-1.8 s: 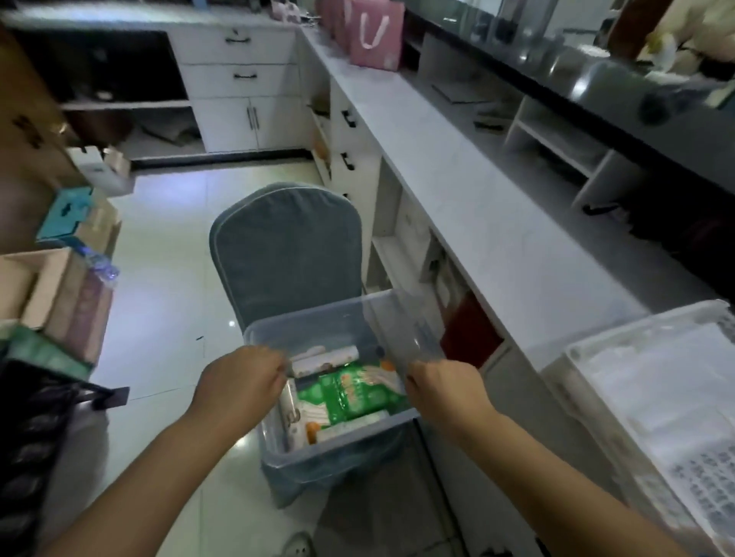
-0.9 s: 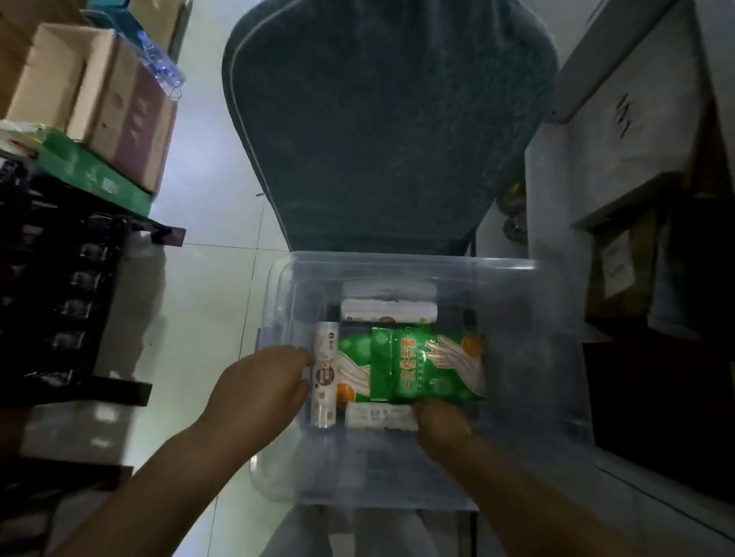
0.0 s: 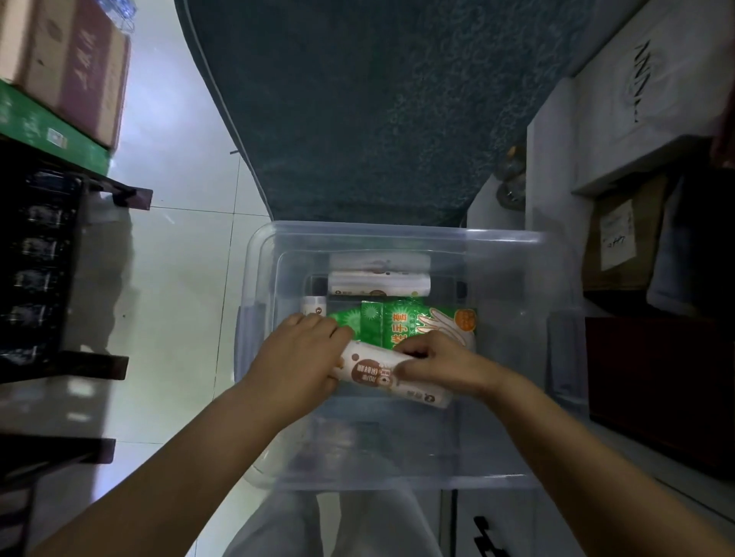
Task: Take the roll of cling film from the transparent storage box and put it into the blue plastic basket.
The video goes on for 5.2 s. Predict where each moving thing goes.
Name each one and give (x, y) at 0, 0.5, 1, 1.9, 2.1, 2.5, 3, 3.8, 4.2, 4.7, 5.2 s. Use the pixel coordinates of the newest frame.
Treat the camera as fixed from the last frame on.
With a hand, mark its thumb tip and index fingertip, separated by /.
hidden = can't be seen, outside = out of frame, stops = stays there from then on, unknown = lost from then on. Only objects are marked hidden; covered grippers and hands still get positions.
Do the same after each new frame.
labelled cling film roll: (388, 374) (329, 313) (311, 305) hidden hidden hidden hidden hidden hidden hidden hidden
labelled cling film roll: (379, 284) (376, 286) (409, 313) hidden hidden hidden hidden hidden hidden hidden hidden
left hand: (322, 402)/(337, 357) (293, 334)/(290, 294) (265, 348)/(257, 308) unknown
right hand: (391, 369)/(391, 373) (399, 302)/(403, 276) (433, 342)/(440, 317) unknown

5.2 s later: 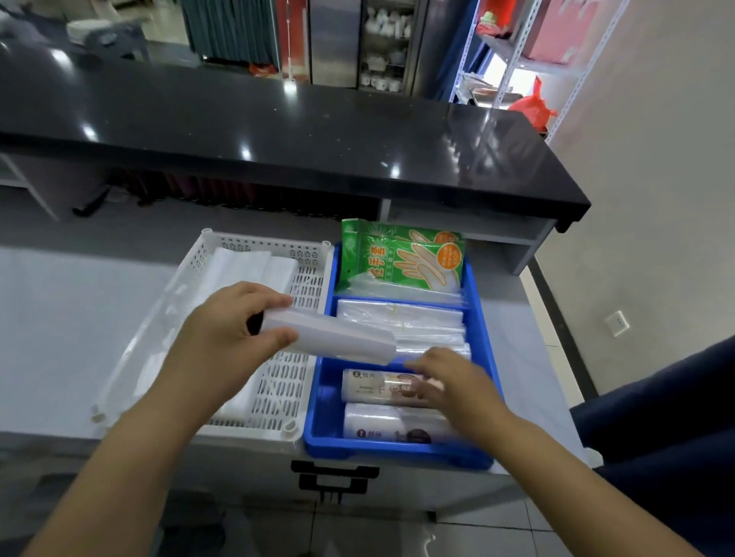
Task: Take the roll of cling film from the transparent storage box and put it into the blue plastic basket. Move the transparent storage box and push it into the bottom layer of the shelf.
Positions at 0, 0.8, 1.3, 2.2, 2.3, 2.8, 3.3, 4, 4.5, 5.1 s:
unlabelled cling film roll: (325, 335) (405, 398) (434, 401) hidden hidden hidden hidden (428, 393) stops
left hand: (291, 334)/(293, 299) (349, 343)/(360, 333) (231, 460)/(235, 438) outside outside outside outside outside outside outside
right hand: (408, 379)/(403, 364) (423, 422)/(418, 378) (350, 453)/(343, 439) outside outside outside outside outside outside outside

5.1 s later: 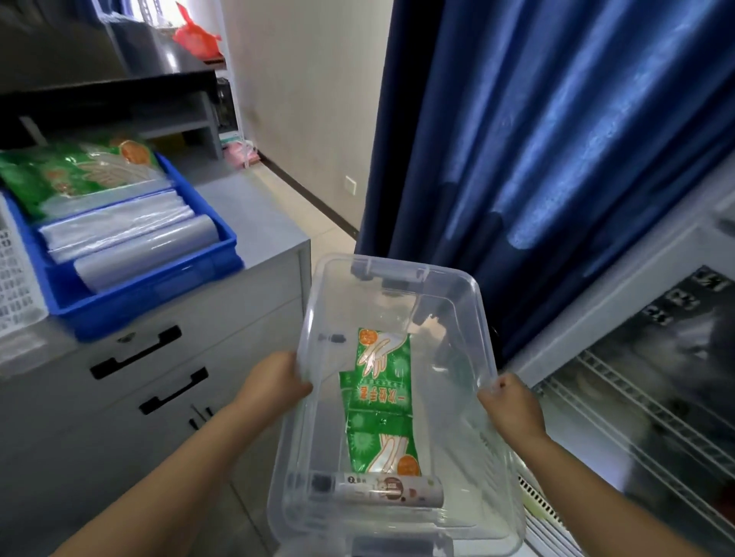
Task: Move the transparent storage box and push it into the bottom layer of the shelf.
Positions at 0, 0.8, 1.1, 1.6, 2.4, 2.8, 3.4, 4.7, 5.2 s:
transparent storage box: (393, 408) (392, 227) (369, 194) (317, 164) (261, 114) (215, 95) (143, 70) (33, 42) (52, 68)
left hand: (306, 380)/(295, 375) (331, 179)/(321, 181) (319, 155)/(312, 155) (270, 136)/(266, 136) (220, 87)/(218, 85) (177, 68)/(175, 69) (97, 43)/(95, 44) outside (8, 50)/(6, 51)
right hand: (482, 393)/(491, 397) (447, 190)/(449, 190) (412, 155)/(416, 154) (345, 120)/(347, 118) (281, 77)/(284, 75) (229, 58)/(231, 56) (159, 38)/(161, 33) (51, 20)/(57, 21) (70, 51)/(75, 51)

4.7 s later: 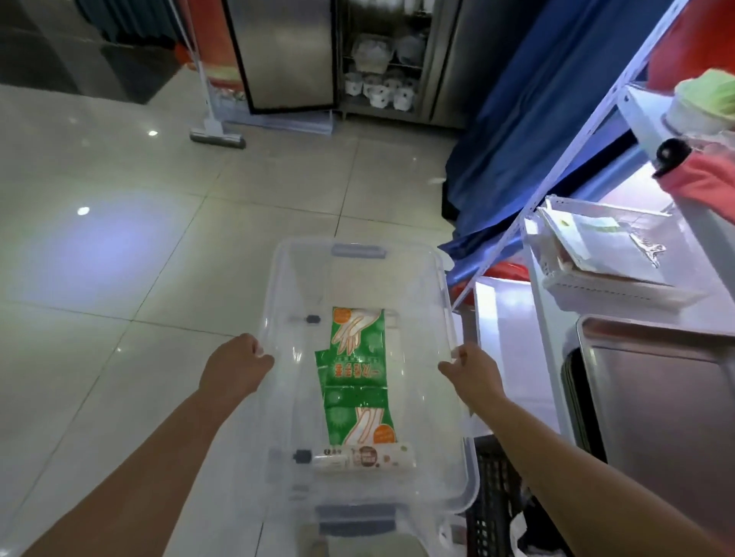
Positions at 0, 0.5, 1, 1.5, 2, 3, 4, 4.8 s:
transparent storage box: (358, 385) (382, 297) (381, 313) stops
transparent box lid: hidden hidden hidden hidden (506, 349) (489, 337) (396, 303) (388, 314)
left hand: (266, 361)/(260, 362) (327, 288)/(323, 286) (344, 309)/(343, 306) (347, 310)/(345, 307) (398, 281)/(401, 280) (424, 288)/(431, 288) (347, 290)/(356, 293) (339, 303)/(347, 305)
right hand: (439, 363)/(451, 356) (433, 299)/(442, 297) (423, 321)/(429, 321) (424, 327)/(430, 326) (483, 345)/(481, 345) (454, 348)/(462, 354) (351, 333)/(361, 342) (369, 364)/(371, 388)

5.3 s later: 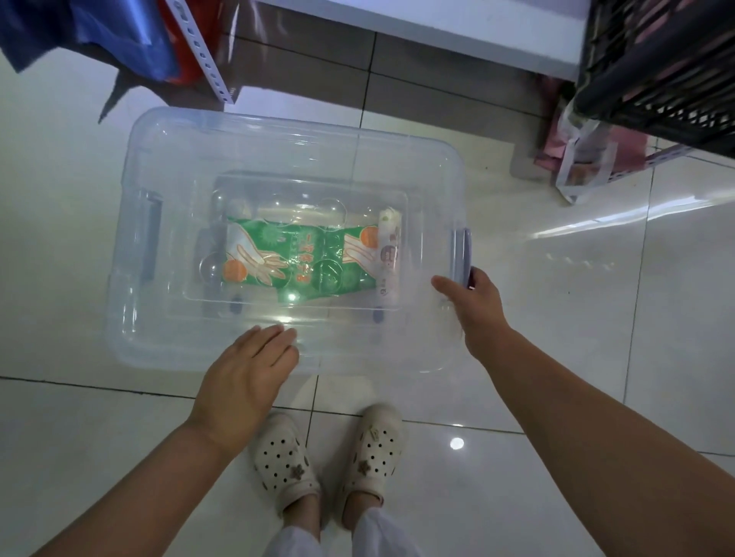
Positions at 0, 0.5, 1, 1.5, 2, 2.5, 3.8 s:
transparent storage box: (296, 253) (296, 253) (296, 253) (297, 253) (299, 254) (405, 104) outside
transparent box lid: (292, 241) (299, 247) (312, 251) (307, 249) (304, 250) (406, 104) outside
left hand: (262, 383)/(284, 361) (280, 364)/(286, 339) (165, 281)/(133, 248) (140, 243)/(121, 245) (149, 264)/(135, 279) outside outside
right hand: (433, 278)/(445, 271) (449, 269)/(461, 263) (451, 269)/(470, 257) (441, 255)/(456, 262) (445, 255)/(452, 266) (648, 235)/(643, 248) outside

